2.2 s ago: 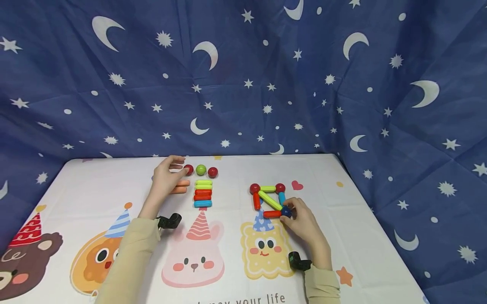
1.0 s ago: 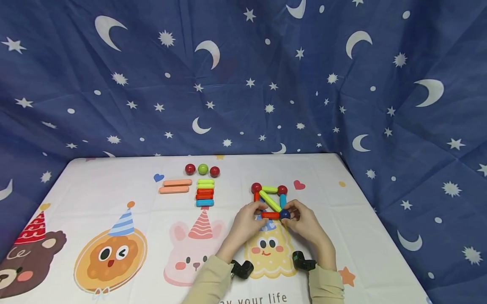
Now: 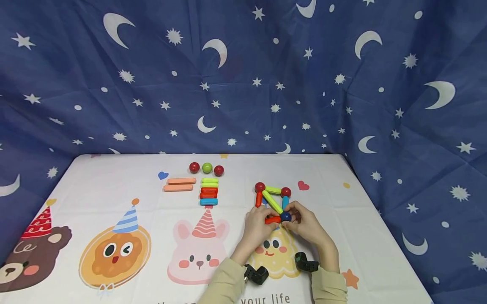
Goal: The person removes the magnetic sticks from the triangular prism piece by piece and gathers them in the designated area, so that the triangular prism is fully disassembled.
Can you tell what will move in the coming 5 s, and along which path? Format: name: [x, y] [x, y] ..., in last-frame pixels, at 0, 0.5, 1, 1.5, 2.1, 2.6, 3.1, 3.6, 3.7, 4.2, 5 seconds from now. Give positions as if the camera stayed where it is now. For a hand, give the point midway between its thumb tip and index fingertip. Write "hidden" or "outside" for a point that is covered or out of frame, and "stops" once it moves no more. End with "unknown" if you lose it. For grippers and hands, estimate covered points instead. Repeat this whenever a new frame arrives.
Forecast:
short red magnetic stick: [273, 220] [273, 219] [271, 221] [256, 217] [221, 210] [210, 208] stops
left hand: [278, 220] [278, 220] [278, 222] [263, 217] [224, 210] [208, 208] [199, 206] [200, 208] [200, 208] [200, 207] [218, 204]
right hand: [283, 218] [283, 217] [284, 217] [284, 216] [284, 217] [284, 216] [284, 217] [284, 216] [284, 217] [284, 216] [288, 207]

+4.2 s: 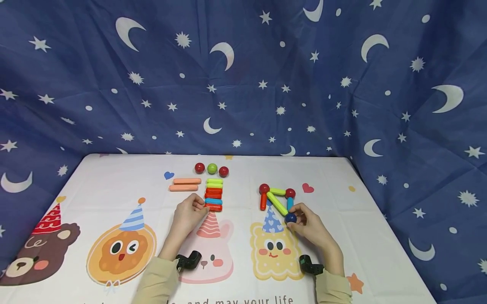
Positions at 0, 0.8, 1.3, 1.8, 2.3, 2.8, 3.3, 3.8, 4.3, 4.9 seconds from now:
short red magnetic stick: [263, 202] [263, 202] [263, 202] [263, 200] [264, 199] [263, 199] [261, 202] [246, 206] [221, 214] [211, 218]
left hand: [205, 207] [223, 205] [251, 200] [262, 202] [263, 201] [262, 202] [262, 203] [249, 207] [223, 216] [211, 219]
right hand: [288, 218] [293, 209] [276, 194] [264, 183] [261, 187] stops

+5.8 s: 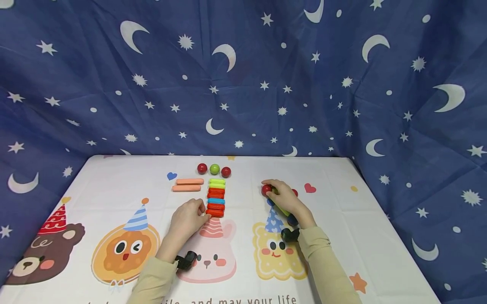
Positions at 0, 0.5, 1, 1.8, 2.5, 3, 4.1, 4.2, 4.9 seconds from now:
red magnetic ball: [267, 190] [266, 194] [266, 194] [266, 193] [266, 193] [263, 192] [225, 181] [218, 178] [189, 166]
long yellow-green magnetic stick: [281, 208] [272, 199] [276, 202] [276, 203] [275, 202] [276, 201] [275, 203] stops
left hand: [206, 215] [209, 210] [248, 197] [269, 194] [268, 194] [265, 191] [227, 180] [218, 178] [190, 166]
right hand: [263, 187] [264, 194] [271, 196] [272, 200] [273, 200] [273, 200] [273, 202] [273, 203] [274, 207]

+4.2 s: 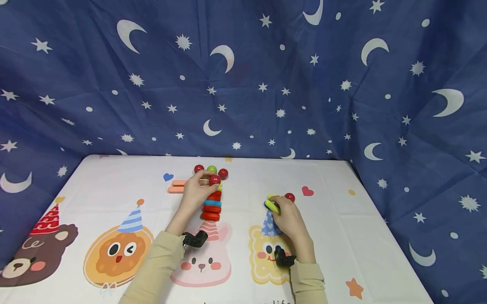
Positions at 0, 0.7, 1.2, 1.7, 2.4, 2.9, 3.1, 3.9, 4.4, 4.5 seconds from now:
red magnetic ball: [215, 180] [186, 167] stops
left hand: [215, 179] [187, 167] [187, 168] [185, 167] [202, 170] [255, 195] [267, 203] [276, 209] stops
right hand: [270, 205] [271, 210] [271, 209] [271, 209] [272, 210] [275, 212] [276, 213] [291, 220] [284, 219] [282, 218]

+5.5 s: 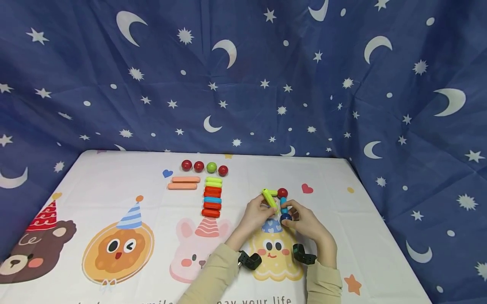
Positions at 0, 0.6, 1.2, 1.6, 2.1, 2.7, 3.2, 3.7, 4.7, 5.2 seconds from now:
long yellow-green magnetic stick: [269, 199] [252, 183] [202, 186] [186, 188] [185, 192] stops
dark blue magnetic ball: [285, 219] [286, 218] [286, 218] [286, 218] [286, 217] [286, 218] [286, 218] [286, 217] [271, 217] [268, 213]
short light blue magnetic stick: [284, 205] [284, 205] [284, 205] [284, 205] [284, 205] [284, 205] [284, 205] [284, 204] [277, 205] [274, 205]
left hand: [274, 205] [254, 189] [204, 189] [188, 190] [182, 194] [170, 193] [168, 192] [180, 188] [251, 209] [266, 212]
right hand: [281, 214] [281, 214] [281, 214] [281, 214] [281, 214] [281, 214] [281, 214] [281, 213] [274, 210] [274, 206]

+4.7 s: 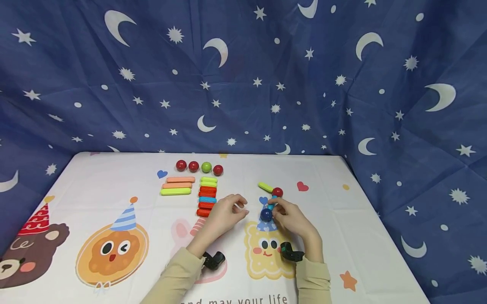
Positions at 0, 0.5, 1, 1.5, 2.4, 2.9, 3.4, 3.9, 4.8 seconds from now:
dark blue magnetic ball: [266, 215] [263, 212] [263, 213] [262, 213] [261, 214] [252, 203] [223, 188] [178, 170] [171, 168]
left hand: [246, 208] [261, 211] [265, 213] [263, 213] [262, 214] [253, 204] [223, 189] [180, 170] [170, 168]
right hand: [269, 209] [269, 205] [266, 206] [265, 208] [265, 209] [267, 206] [274, 199] stops

